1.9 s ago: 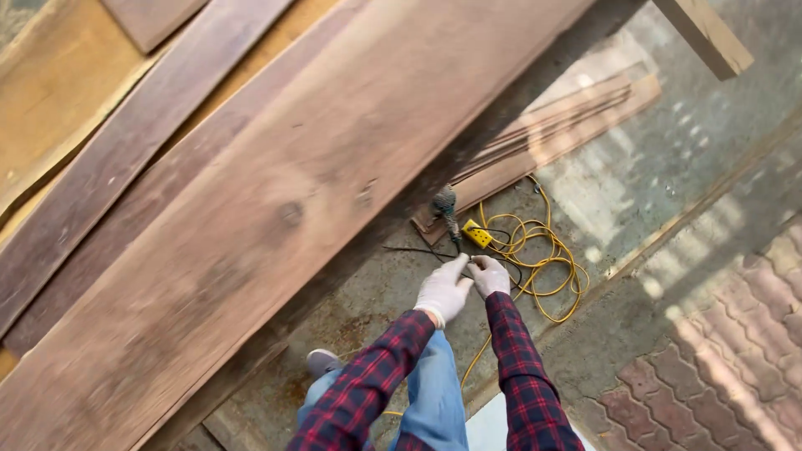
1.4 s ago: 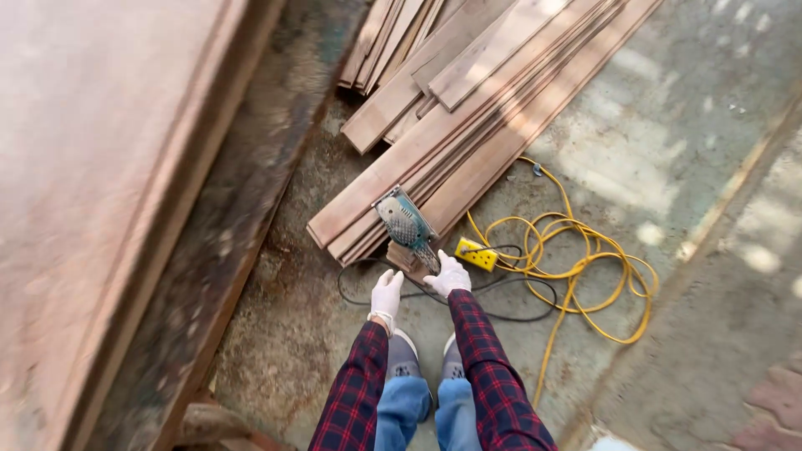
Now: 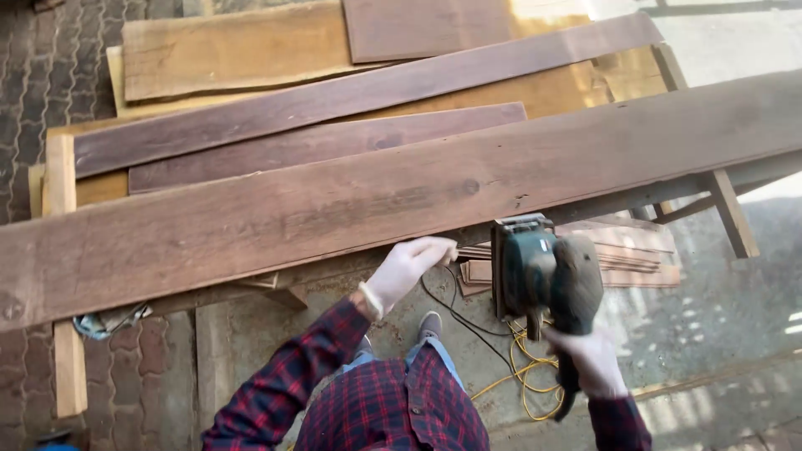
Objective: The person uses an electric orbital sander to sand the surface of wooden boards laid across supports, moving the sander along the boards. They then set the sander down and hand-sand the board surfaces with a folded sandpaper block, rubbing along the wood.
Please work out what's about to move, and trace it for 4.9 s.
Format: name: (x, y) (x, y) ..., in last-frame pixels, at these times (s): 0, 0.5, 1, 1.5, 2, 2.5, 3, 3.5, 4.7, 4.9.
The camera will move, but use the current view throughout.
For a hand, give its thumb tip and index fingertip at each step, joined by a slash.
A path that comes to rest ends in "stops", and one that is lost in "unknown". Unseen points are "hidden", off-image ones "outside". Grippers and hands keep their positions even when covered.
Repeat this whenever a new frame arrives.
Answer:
teal electric orbital sander: (541, 276) (398, 205) (403, 186) (388, 186) (320, 182) (208, 181) (277, 169) (434, 152) (249, 209) (199, 221)
left hand: (441, 250)/(454, 252) (469, 195)/(449, 179) (447, 163)/(434, 175) (419, 151)/(407, 165) (347, 139)/(340, 155) (232, 142)/(233, 161) (302, 131)/(302, 146) (467, 118)/(452, 128) (274, 164)/(275, 180) (240, 179)/(242, 193)
right hand: (549, 333)/(552, 333) (470, 244)/(478, 233) (471, 216)/(478, 203) (452, 206)/(458, 193) (382, 196)/(396, 184) (286, 195)/(293, 178) (350, 187)/(361, 174) (493, 176)/(506, 166) (331, 212)/(346, 199) (290, 227)/(301, 210)

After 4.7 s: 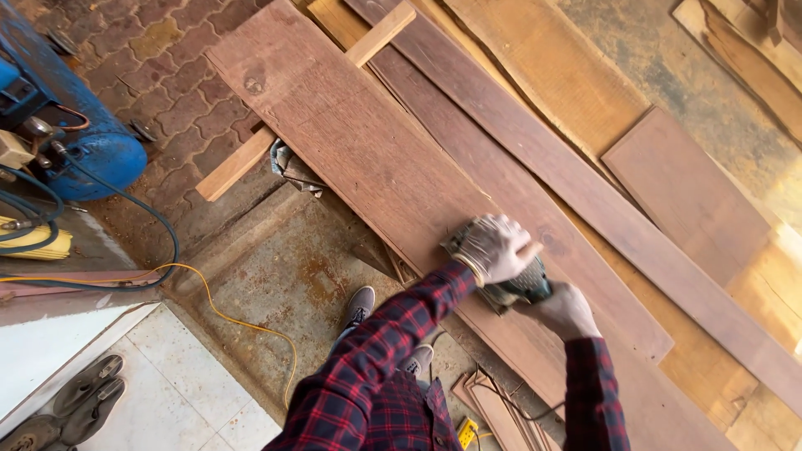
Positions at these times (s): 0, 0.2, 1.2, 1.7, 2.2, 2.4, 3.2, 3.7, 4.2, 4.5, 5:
teal electric orbital sander: (504, 272) (472, 250) (556, 357) (602, 414) (525, 339) (505, 319) (581, 413) (590, 403) (523, 356) (548, 389) (598, 415)
left hand: (540, 245)/(518, 247) (502, 221)/(484, 224) (597, 350)/(572, 341) (646, 432)/(621, 398) (549, 326)/(526, 315) (526, 298)/(504, 291) (615, 420)/(595, 394) (633, 401)/(615, 384) (542, 328)/(520, 329) (583, 369)/(555, 365) (634, 413)/(610, 390)
right hand: (517, 306)/(532, 305) (482, 284)/(498, 276) (565, 401)/(579, 387) outside/(624, 447) (528, 380)/(542, 358) (510, 358)/(520, 329) outside/(602, 434) (601, 444)/(614, 429) (530, 397)/(541, 367) (564, 435)/(572, 405) outside/(614, 444)

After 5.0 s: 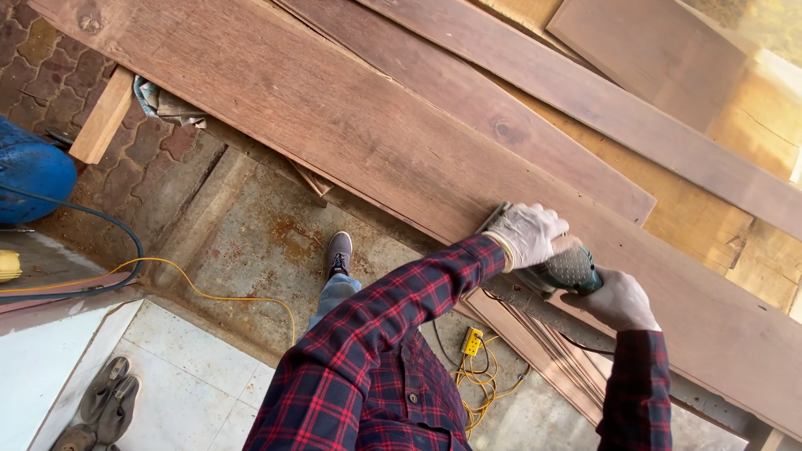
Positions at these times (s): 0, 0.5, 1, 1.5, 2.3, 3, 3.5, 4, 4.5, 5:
teal electric orbital sander: (551, 261) (480, 227) (494, 256) (553, 266) (556, 262) (662, 323) (621, 247) (504, 169) (443, 165) (538, 218)
left hand: (576, 242)/(556, 232) (492, 189)/(471, 198) (503, 223)/(482, 231) (572, 239)/(556, 234) (587, 261)/(582, 227) (696, 346)/(720, 305) (655, 254)/(667, 209) (525, 154)/(524, 114) (466, 125)/(444, 125) (579, 196)/(560, 186)
right hand: (563, 299)/(577, 284) (502, 262)/(513, 244) (511, 291)/(518, 265) (566, 302)/(579, 288) (567, 299)/(580, 283) (661, 363)/(670, 361) (626, 279)/(637, 281) (515, 197)/(528, 200) (453, 197)/(473, 188) (554, 259)/(570, 257)

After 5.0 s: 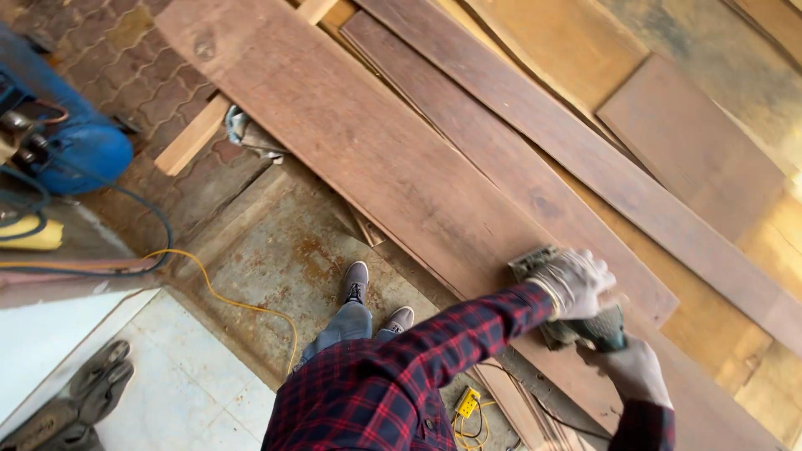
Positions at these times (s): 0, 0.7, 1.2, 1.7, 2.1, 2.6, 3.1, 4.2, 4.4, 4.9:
teal electric orbital sander: (573, 307) (501, 287) (380, 199) (292, 127) (277, 128) (370, 207) (484, 286) (376, 101) (324, 57) outside
left hand: (621, 301)/(601, 284) (530, 268)/(510, 263) (396, 168)/(384, 170) (290, 83)/(286, 90) (277, 84)/(271, 94) (380, 168)/(369, 173) (515, 271)/(500, 265) (389, 57)/(384, 65) (332, 8)/(332, 18) outside
right hand: (580, 350)/(593, 350) (511, 326)/(528, 322) (393, 237)/(411, 236) (307, 162)/(329, 157) (292, 164)/(310, 149) (379, 242)/(402, 230) (484, 329)/(505, 323) (382, 133)/(400, 141) (335, 87)/(353, 92) (231, 12)/(253, 15)

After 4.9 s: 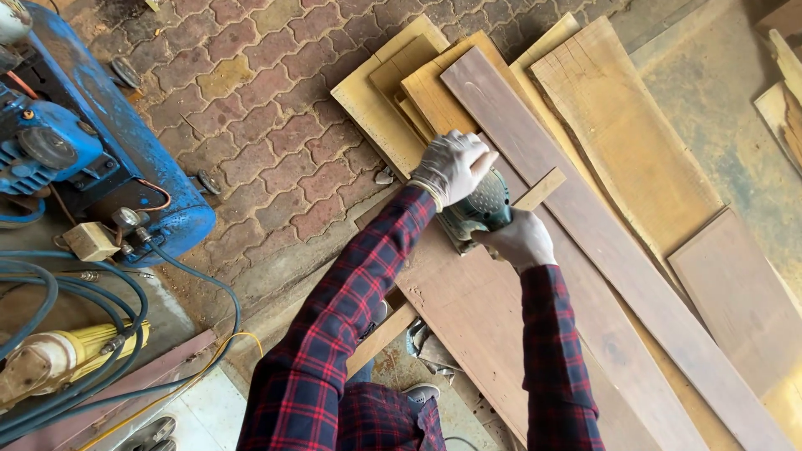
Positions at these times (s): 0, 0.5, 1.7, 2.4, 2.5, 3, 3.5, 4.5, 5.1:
teal electric orbital sander: (471, 200) (496, 234) outside (597, 420) (568, 381) (454, 245) (432, 215) (417, 229) (397, 236)
left hand: (494, 155)/(480, 157) (524, 191)/(505, 193) outside (641, 415)/(627, 398) (610, 372)/(599, 358) (470, 209)/(462, 206) (453, 163)/(438, 169) (437, 174)/(420, 182) (413, 180)/(397, 189)
right hand: (474, 237)/(489, 236) (498, 272)/(512, 271) outside outside (568, 418)/(579, 425) (463, 281)/(479, 280) (439, 254)/(452, 246) (424, 268)/(440, 258) (403, 278)/(421, 269)

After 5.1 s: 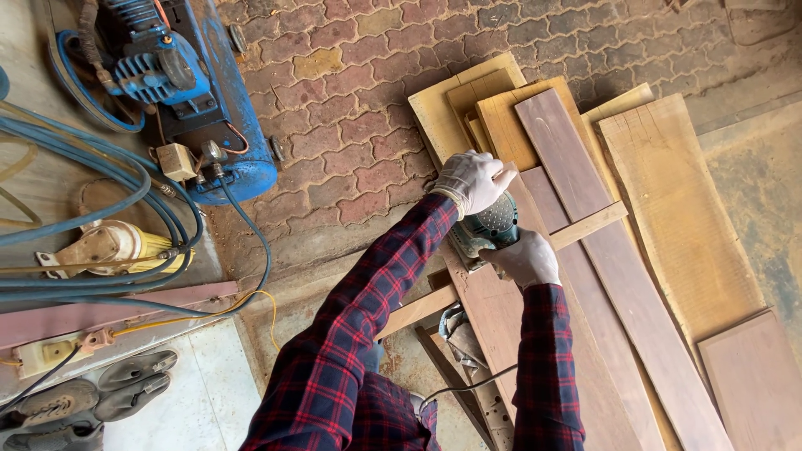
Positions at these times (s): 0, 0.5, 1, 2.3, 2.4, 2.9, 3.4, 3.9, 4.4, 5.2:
teal electric orbital sander: (482, 217) (469, 240) (484, 292) (510, 349) (509, 353) (536, 408) outside outside (575, 430) (542, 307)
left hand: (513, 169)/(492, 176) (501, 196)/(479, 200) (518, 250)/(496, 250) (549, 315)/(521, 311) (547, 322)/(520, 318) (579, 377)/(547, 369) (615, 434)/(583, 418) outside/(607, 450) (628, 417)/(596, 401) (584, 274)/(558, 272)
right hand: (480, 255)/(496, 252) (468, 279)/(483, 275) (482, 333)/(495, 326) (512, 393)/(521, 383) (511, 399)/(523, 384) outside/(542, 443) outside outside outside (542, 347)/(556, 344)

